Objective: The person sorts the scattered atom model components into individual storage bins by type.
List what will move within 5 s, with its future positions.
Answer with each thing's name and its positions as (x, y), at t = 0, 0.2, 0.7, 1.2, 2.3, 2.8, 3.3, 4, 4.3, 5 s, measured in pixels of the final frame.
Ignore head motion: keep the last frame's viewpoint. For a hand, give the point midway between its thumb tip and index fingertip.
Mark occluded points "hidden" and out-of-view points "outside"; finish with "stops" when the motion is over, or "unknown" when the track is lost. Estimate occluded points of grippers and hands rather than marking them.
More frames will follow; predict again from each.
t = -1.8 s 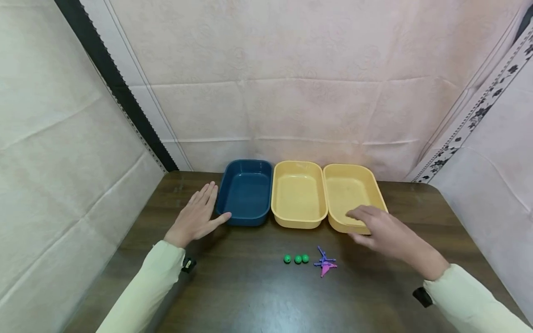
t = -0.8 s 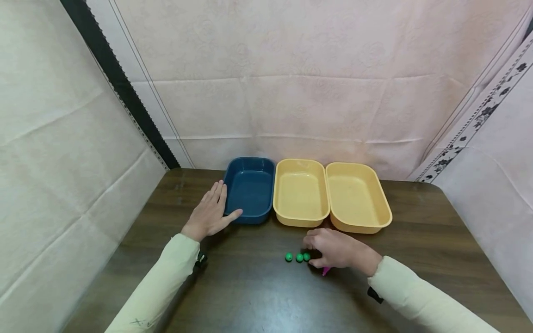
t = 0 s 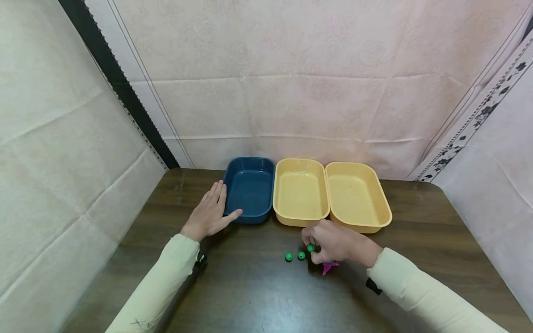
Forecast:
green atom ball: (311, 248) (312, 243) (311, 228) (296, 209) (264, 198) (228, 211) stops
right hand: (310, 252) (311, 247) (311, 232) (295, 214) (260, 203) (260, 192) (279, 199) (296, 231) (301, 248) (302, 256)

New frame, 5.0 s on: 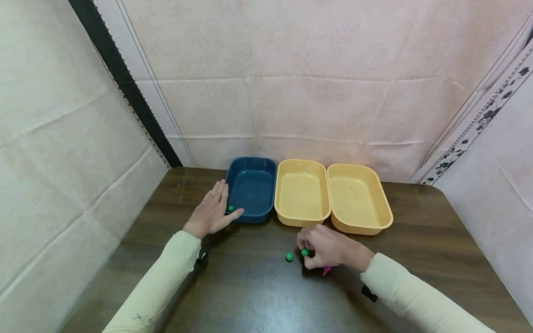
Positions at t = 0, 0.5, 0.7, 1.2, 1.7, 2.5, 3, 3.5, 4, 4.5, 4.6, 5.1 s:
green atom ball: (305, 252) (306, 239) (304, 231) (290, 210) (277, 196) (265, 198) (264, 207) (264, 207) hidden hidden hidden hidden
right hand: (303, 256) (304, 244) (301, 236) (289, 214) (275, 201) (262, 200) (270, 197) (281, 212) (288, 239) (287, 257) stops

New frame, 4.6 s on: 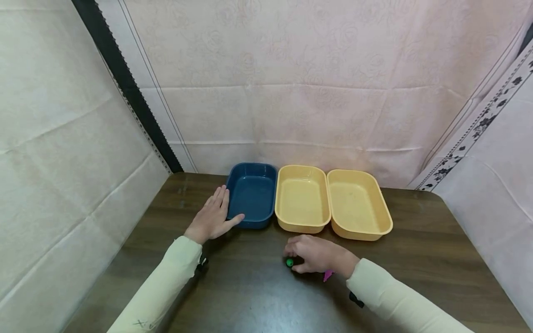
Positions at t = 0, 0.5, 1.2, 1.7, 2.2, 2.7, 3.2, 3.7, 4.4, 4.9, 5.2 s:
green atom ball: (290, 263) (292, 260) (287, 233) (281, 210) (270, 203) (264, 217) stops
right hand: (286, 264) (289, 265) (284, 238) (277, 214) (265, 206) (267, 199) (296, 208) (323, 237) (326, 260) stops

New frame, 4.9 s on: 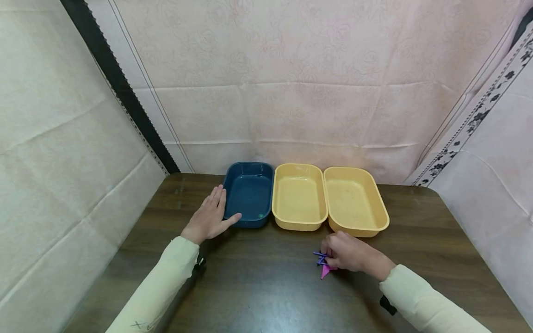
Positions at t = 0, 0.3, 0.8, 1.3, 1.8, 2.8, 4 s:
purple bond stick: (320, 254) (320, 254) (321, 253) (326, 244) (322, 221) (308, 204) (309, 204)
right hand: (324, 261) (324, 260) (327, 256) (332, 246) (328, 223) (312, 203) (326, 241)

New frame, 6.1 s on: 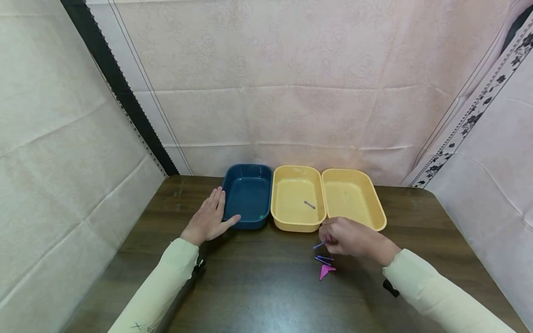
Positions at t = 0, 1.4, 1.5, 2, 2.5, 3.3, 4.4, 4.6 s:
purple bond stick: (320, 245) (308, 215) (308, 215) (291, 219) stops
right hand: (325, 246) (312, 216) (312, 216) (313, 207) (324, 222) (330, 257) (330, 255) (329, 253)

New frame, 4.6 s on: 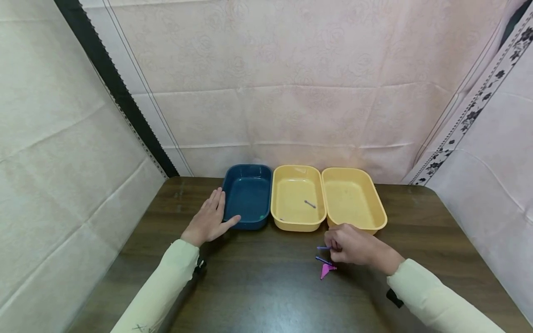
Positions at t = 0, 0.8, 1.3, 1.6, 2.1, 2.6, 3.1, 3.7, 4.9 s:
purple bond stick: (324, 248) (321, 224) (317, 212) (316, 208) (301, 216) (301, 216) (301, 216) hidden hidden
right hand: (330, 252) (327, 228) (323, 215) (321, 212) (312, 206) (319, 221) (329, 251) (330, 266) (330, 259)

